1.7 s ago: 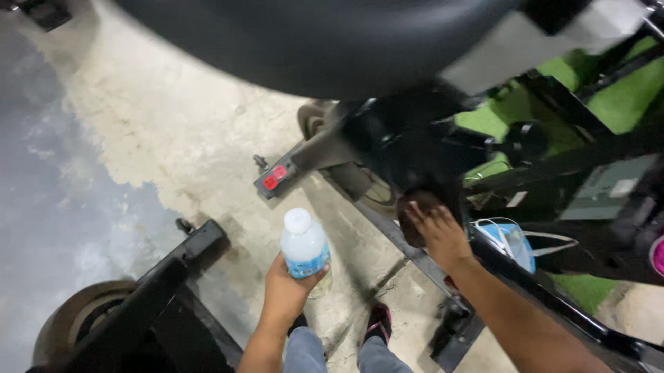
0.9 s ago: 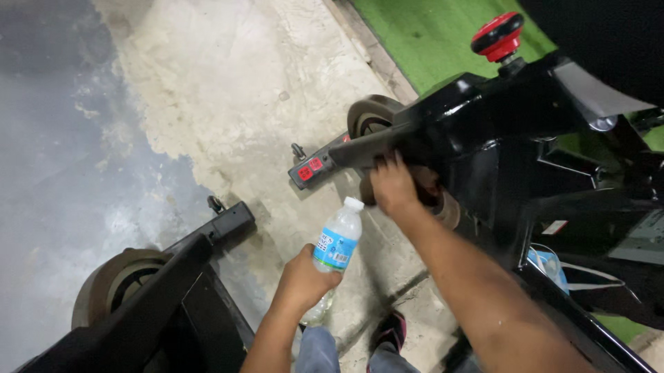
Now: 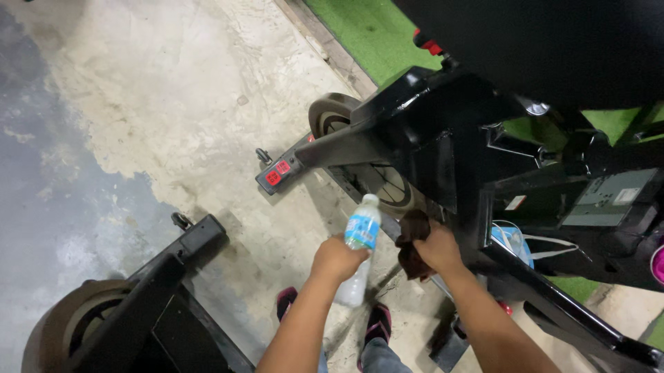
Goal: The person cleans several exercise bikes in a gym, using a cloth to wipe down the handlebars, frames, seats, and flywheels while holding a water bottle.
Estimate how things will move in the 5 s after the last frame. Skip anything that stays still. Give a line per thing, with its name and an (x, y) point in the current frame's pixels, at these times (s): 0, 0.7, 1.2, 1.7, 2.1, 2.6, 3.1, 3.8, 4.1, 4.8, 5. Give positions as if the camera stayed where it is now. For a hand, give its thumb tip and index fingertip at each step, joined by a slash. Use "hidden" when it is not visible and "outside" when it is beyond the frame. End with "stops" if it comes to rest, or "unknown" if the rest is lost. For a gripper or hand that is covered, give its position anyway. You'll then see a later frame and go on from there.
clear plastic water bottle with blue label: (359, 247) (359, 260) (352, 244) (345, 242) (346, 237) (348, 235) (345, 237) (337, 233) (336, 233) (320, 239) (317, 248)
dark brown cloth: (414, 243) (395, 199) (402, 199) (367, 191) (373, 195) (357, 189) (376, 190) (391, 201) (367, 188) (410, 153) (387, 130)
left hand: (367, 251)/(348, 243) (365, 281)/(348, 255) (360, 262)/(341, 242) (354, 252)/(335, 237) (355, 253)/(337, 236) (356, 252)/(339, 235) (354, 251)/(336, 235) (347, 246)/(329, 232) (348, 247)/(330, 233) (334, 254)/(310, 240) (331, 262)/(306, 246)
right hand: (417, 239)/(426, 220) (397, 219)/(397, 188) (405, 217)/(403, 200) (369, 187)/(369, 165) (380, 211)/(370, 191) (375, 197)/(370, 169) (373, 193)/(388, 178) (380, 207)/(390, 189) (370, 192)/(365, 173) (435, 180)/(437, 142) (393, 163)/(413, 99)

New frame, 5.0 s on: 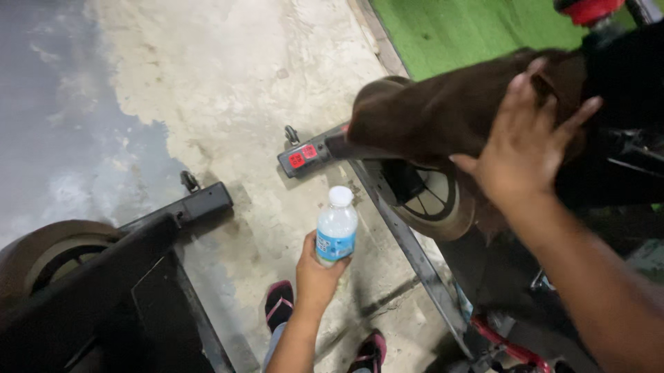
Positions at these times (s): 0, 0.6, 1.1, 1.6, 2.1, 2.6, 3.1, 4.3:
clear plastic water bottle with blue label: (336, 235) (305, 239) (324, 225) (400, 213) (568, 234) (404, 271) hidden outside
dark brown cloth: (467, 109) (422, 139) (456, 113) (629, 178) outside hidden hidden outside
left hand: (350, 256)/(324, 230) (319, 260)/(290, 233) (340, 253)/(310, 220) (410, 258)/(380, 192) (572, 330)/(542, 176) outside/(336, 174) unknown
right hand: (460, 154)/(518, 72) (416, 131)/(402, 112) (466, 141)/(451, 89) (618, 226)/outside outside unknown

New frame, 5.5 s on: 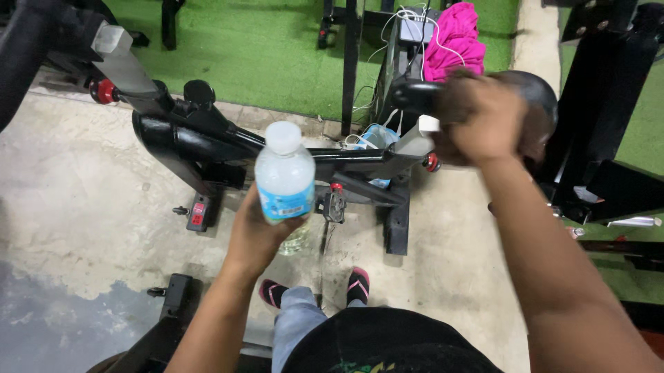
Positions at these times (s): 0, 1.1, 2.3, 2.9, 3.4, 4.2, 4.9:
clear plastic water bottle with blue label: (286, 194) (304, 188) (315, 164) (349, 170) (314, 172) (281, 173) (270, 217)
dark brown cloth: (479, 116) (510, 118) (485, 172) (458, 193) (428, 174) (393, 155) (414, 169)
left hand: (305, 218)/(286, 178) (322, 219)/(308, 175) (324, 193)/(318, 148) (360, 200)/(353, 160) (329, 198)/(317, 157) (300, 196)/(281, 162) (289, 234)/(268, 213)
right hand: (454, 113)/(454, 92) (510, 98)/(524, 71) (547, 163)/(523, 135) (461, 170)/(453, 170) (416, 182)/(422, 165) (397, 160)/(403, 138) (383, 166)/(386, 156)

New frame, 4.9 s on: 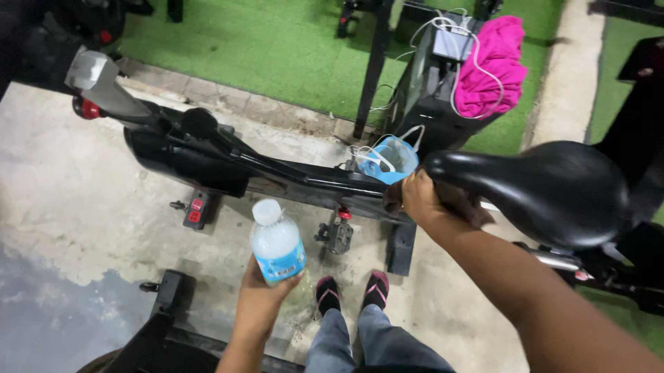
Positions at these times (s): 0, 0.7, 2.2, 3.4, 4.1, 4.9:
clear plastic water bottle with blue label: (279, 254) (269, 253) (259, 276) (347, 278) (368, 291) (347, 295)
dark brown cloth: (441, 200) (438, 197) (337, 183) (449, 225) (437, 214) (443, 214)
left hand: (299, 278)/(278, 247) (288, 275)/(269, 245) (272, 293)/(257, 269) (363, 300)/(343, 271) (386, 308)/(360, 277) (368, 311)/(344, 286)
right hand: (407, 191)/(412, 180) (427, 204)/(422, 182) (334, 190)/(334, 169) (459, 201)/(466, 196) (448, 192)/(450, 182) (445, 191)/(447, 180)

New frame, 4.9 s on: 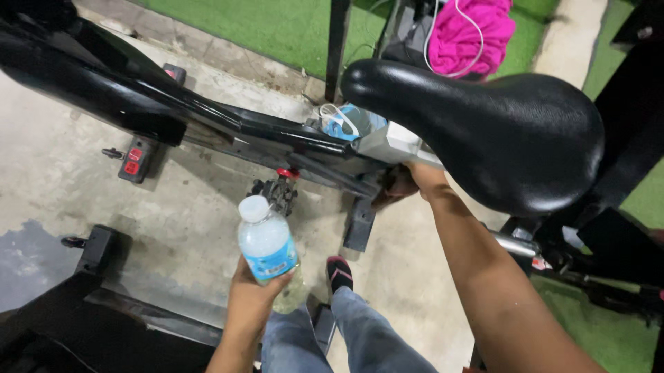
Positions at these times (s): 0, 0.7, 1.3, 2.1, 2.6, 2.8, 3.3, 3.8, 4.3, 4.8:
clear plastic water bottle with blue label: (270, 253) (249, 266) (220, 283) (244, 234) (242, 229) (268, 221) (274, 221) (269, 235) (240, 253) (237, 263)
dark brown cloth: (397, 183) (363, 212) (278, 198) (302, 184) (291, 181) (300, 177) (298, 176) (280, 180) (294, 176) (292, 190)
left hand: (290, 272)/(269, 243) (269, 279)/(246, 257) (239, 291)/(221, 275) (258, 247)/(239, 229) (257, 239)/(242, 220) (279, 234)/(268, 214) (283, 237)/(275, 211) (280, 249)/(270, 222) (255, 262)/(242, 244) (254, 272)/(238, 256)
right hand: (402, 157)/(407, 147) (385, 193)/(371, 188) (306, 174)/(289, 172) (292, 171)/(294, 177) (293, 169)/(290, 165) (308, 169)/(304, 170) (302, 158)/(297, 162) (291, 192)/(279, 177) (268, 207)/(272, 198) (267, 232)/(272, 229)

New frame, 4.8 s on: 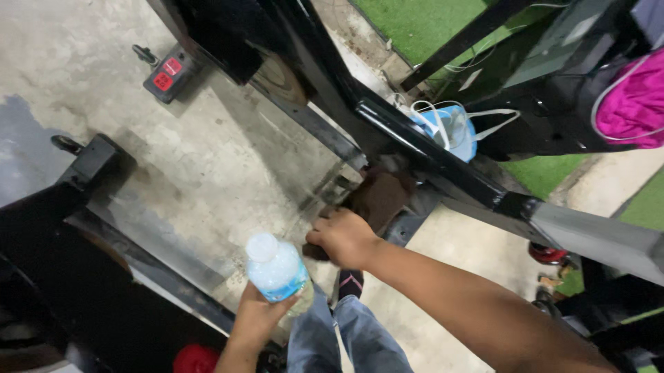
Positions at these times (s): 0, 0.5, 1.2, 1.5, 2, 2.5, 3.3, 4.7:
clear plastic water bottle with blue label: (279, 276) (278, 277) (235, 341) (221, 343) (250, 328) (242, 331) (195, 372) outside
dark brown cloth: (368, 205) (357, 182) (352, 230) (461, 196) (373, 157) (337, 108) (489, 145) outside
left hand: (299, 296)/(282, 265) (303, 300)/(280, 264) (263, 357)/(238, 325) (252, 358)/(228, 329) (275, 344)/(246, 314) (270, 348)/(257, 324) outside/(197, 359) outside
right hand: (323, 246)/(328, 243) (317, 202)/(315, 162) (366, 245)/(365, 219) (445, 258)/(461, 185) (385, 177)/(399, 124) (344, 118)/(347, 70) (480, 135)/(478, 129) outside

